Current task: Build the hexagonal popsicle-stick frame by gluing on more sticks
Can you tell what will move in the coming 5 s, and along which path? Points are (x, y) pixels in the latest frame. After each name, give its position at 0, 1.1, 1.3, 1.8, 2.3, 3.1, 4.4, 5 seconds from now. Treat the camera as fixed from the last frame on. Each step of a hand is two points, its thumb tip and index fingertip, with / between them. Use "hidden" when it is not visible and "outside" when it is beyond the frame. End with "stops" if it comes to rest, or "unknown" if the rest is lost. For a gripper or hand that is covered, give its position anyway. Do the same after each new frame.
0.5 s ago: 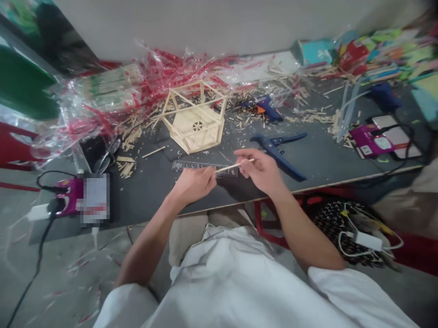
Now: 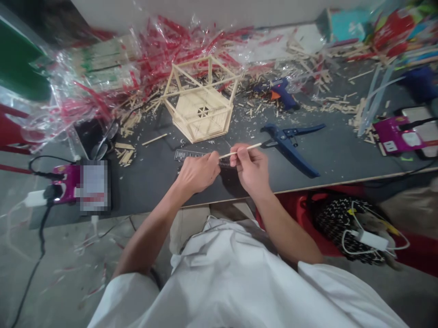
blue hand cutters: (289, 143) (288, 143) (288, 141) (247, 169) (227, 162) (226, 167) (215, 186) (274, 143)
thin wooden stick: (233, 154) (222, 151) (222, 148) (223, 145) (220, 147) (218, 150) (200, 189) (181, 151)
left hand: (215, 163)/(213, 165) (200, 158)/(203, 164) (201, 158)/(204, 162) (207, 159)/(212, 161) (206, 160)/(210, 161) (204, 164)/(209, 167) (194, 201)/(201, 202) (180, 157)/(178, 154)
right hand: (240, 147)/(232, 152) (282, 159)/(290, 130) (287, 153)/(295, 131) (249, 180)/(248, 182) (230, 174)/(227, 175) (230, 177)/(224, 176) (216, 195)/(237, 204) (271, 154)/(283, 156)

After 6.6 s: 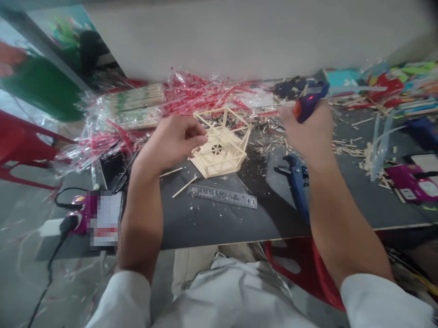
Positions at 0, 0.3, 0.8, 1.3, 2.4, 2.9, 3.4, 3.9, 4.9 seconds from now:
blue hot glue gun: (308, 98) (270, 112) (267, 119) (265, 119) (271, 116) (271, 118) (245, 135) (242, 137) (287, 113)
short wooden stick piece: hidden hidden hidden hidden (217, 127) (209, 151) (184, 145) (186, 145) (210, 152)
left hand: (206, 140)/(204, 142) (203, 134)/(204, 138) (205, 134)/(208, 139) (203, 135)/(206, 140) (215, 139)/(212, 142) (217, 143)/(213, 146) (196, 135)/(191, 138) (197, 136)/(192, 140) (216, 145)/(212, 147)
right hand: (281, 114)/(293, 110) (255, 124)/(259, 114) (254, 131)/(258, 125) (252, 132)/(257, 128) (257, 130)/(263, 127) (257, 130)/(262, 127) (243, 148)/(254, 148) (244, 150)/(250, 149) (273, 127)/(279, 127)

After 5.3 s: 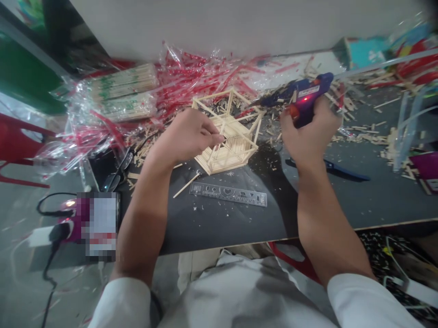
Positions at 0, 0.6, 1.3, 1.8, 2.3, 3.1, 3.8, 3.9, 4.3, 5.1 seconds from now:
blue hot glue gun: (306, 96) (307, 96) (306, 96) (305, 98) (297, 116) (300, 125) stops
left hand: (222, 141)/(216, 146) (223, 141)/(220, 142) (223, 141)/(218, 149) (225, 139)/(218, 145) (199, 145)/(199, 146) (215, 164)/(211, 168) stops
right hand: (286, 116)/(294, 113) (288, 114)/(296, 113) (287, 114)/(293, 114) (285, 113)/(292, 114) (283, 127)/(294, 125) (233, 147)/(224, 140) (229, 149)/(220, 138) (229, 149)/(221, 136) (230, 150)/(224, 133) (229, 150)/(223, 131)

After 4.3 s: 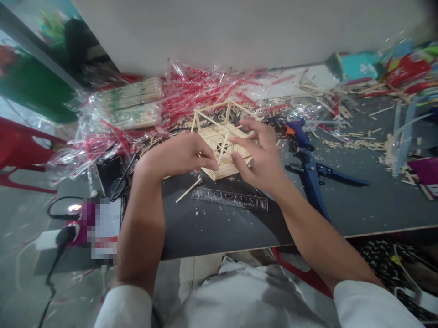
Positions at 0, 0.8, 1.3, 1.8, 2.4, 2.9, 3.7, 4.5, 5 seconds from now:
hexagonal wooden stick frame: (224, 139) (224, 139) (224, 139) (224, 139) (224, 139) (224, 139) (222, 143) (219, 141) (215, 138)
left hand: (215, 166)/(212, 171) (216, 166)/(213, 173) (217, 167)/(213, 173) (216, 169)/(213, 170) (211, 175)/(210, 171) (200, 153)/(194, 150) (235, 167)/(243, 165) (220, 165)/(209, 159) (213, 161)/(209, 169)
right hand: (231, 155)/(225, 140) (230, 156)/(224, 138) (230, 155)/(224, 139) (230, 154)/(225, 135) (239, 142)/(236, 123) (277, 118)/(277, 122) (289, 111)/(286, 116) (281, 111)/(282, 118) (265, 118)/(266, 117)

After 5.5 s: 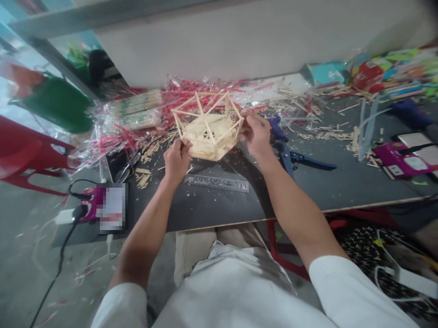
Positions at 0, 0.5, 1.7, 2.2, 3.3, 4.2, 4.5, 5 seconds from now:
hexagonal wooden stick frame: (209, 128) (210, 135) (220, 132) (219, 131) (215, 132) (217, 131) (214, 132) (214, 137)
right hand: (245, 113)/(236, 119) (237, 115)/(239, 123) (218, 133)/(221, 143) (216, 132)/(221, 142) (218, 134)/(217, 139) (216, 130)/(220, 138) (218, 126)/(222, 136) (238, 125)/(245, 136)

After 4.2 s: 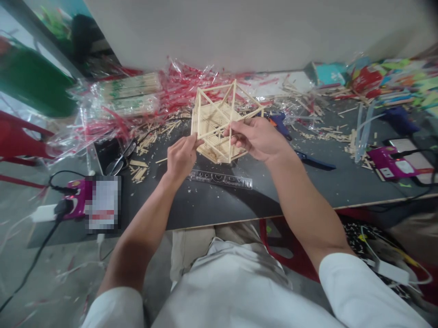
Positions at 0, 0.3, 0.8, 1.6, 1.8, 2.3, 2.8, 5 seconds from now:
hexagonal wooden stick frame: (223, 123) (219, 124) (220, 129) (223, 128) (220, 127) (216, 127) (216, 129) (216, 122)
thin wooden stick: hidden hidden (196, 161) (196, 161) (196, 161) (186, 159) (226, 133) (195, 66)
left hand: (197, 139)/(200, 140) (195, 138)/(199, 140) (189, 140)/(195, 137) (180, 139)/(183, 139) (179, 157)/(179, 161) (183, 167)/(185, 170) (215, 157)/(215, 166) (205, 108)/(200, 114)
right hand: (224, 122)/(228, 131) (228, 117)/(231, 129) (247, 118)/(252, 130) (227, 146)/(237, 163) (220, 158)/(229, 171) (223, 157)/(234, 168) (245, 134)/(246, 133) unknown

